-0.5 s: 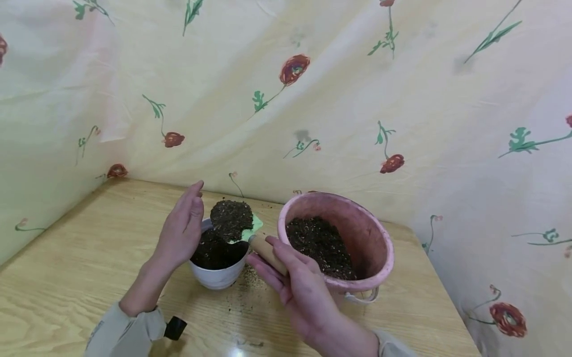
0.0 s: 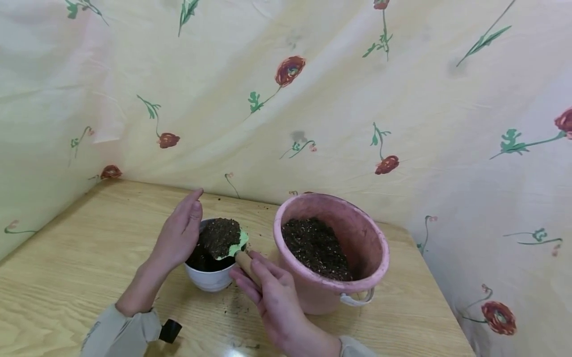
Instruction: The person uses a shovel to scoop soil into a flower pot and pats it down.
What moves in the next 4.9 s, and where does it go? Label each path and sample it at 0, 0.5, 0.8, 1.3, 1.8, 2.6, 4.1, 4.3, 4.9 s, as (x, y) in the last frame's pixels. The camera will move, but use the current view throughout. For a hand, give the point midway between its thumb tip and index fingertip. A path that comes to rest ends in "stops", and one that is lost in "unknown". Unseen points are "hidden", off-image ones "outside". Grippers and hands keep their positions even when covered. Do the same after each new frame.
green trowel with wooden handle: (236, 250) (238, 246) (237, 246) (240, 240) (243, 229) (318, 207) (345, 219) (338, 216) (320, 228)
right hand: (260, 255) (259, 257) (258, 257) (262, 254) (271, 245) (353, 218) (370, 209) (362, 206) (341, 213)

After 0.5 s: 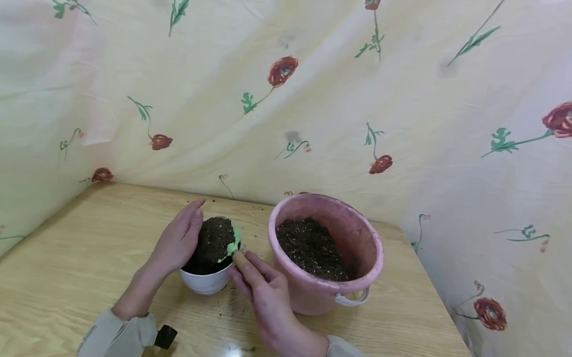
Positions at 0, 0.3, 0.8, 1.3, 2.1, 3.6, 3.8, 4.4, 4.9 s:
green trowel with wooden handle: (232, 248) (231, 248) (234, 242) (237, 231) (312, 208) (339, 219) (332, 216) (315, 229) (316, 239)
right hand: (253, 258) (253, 259) (256, 256) (266, 246) (346, 219) (364, 209) (356, 205) (335, 213) (334, 223)

